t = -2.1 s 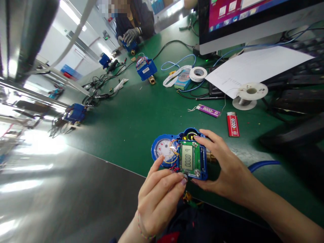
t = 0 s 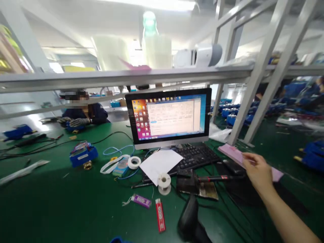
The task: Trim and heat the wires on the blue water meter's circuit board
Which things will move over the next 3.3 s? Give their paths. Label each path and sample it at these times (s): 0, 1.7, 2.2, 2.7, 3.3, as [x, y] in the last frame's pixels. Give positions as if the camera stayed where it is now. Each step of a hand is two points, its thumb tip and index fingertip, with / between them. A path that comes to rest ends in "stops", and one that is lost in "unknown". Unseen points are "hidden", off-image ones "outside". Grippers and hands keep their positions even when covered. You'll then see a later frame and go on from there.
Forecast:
black computer mouse: [234, 167] [230, 167] [229, 167] [240, 175] hidden
right hand: [244, 160]/[243, 157] [229, 169]/[228, 162] [230, 168]/[228, 162] [247, 164]/[243, 157] outside/[191, 219]

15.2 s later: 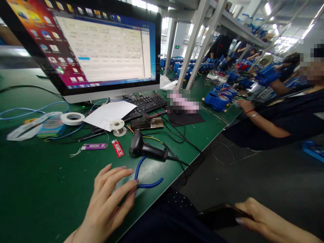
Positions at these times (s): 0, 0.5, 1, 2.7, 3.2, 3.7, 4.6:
black smartphone: [223, 216] [214, 190] hidden [187, 171] [154, 190] [117, 190] [125, 196]
left hand: [130, 189]/[137, 183] [157, 189]/[163, 183] [195, 203]/[195, 198] [161, 148]/[187, 143] [121, 158]/[162, 152] [77, 174]/[132, 157] [77, 173]/[137, 159]
right hand: [242, 219]/[243, 224] [229, 194]/[228, 200] unknown

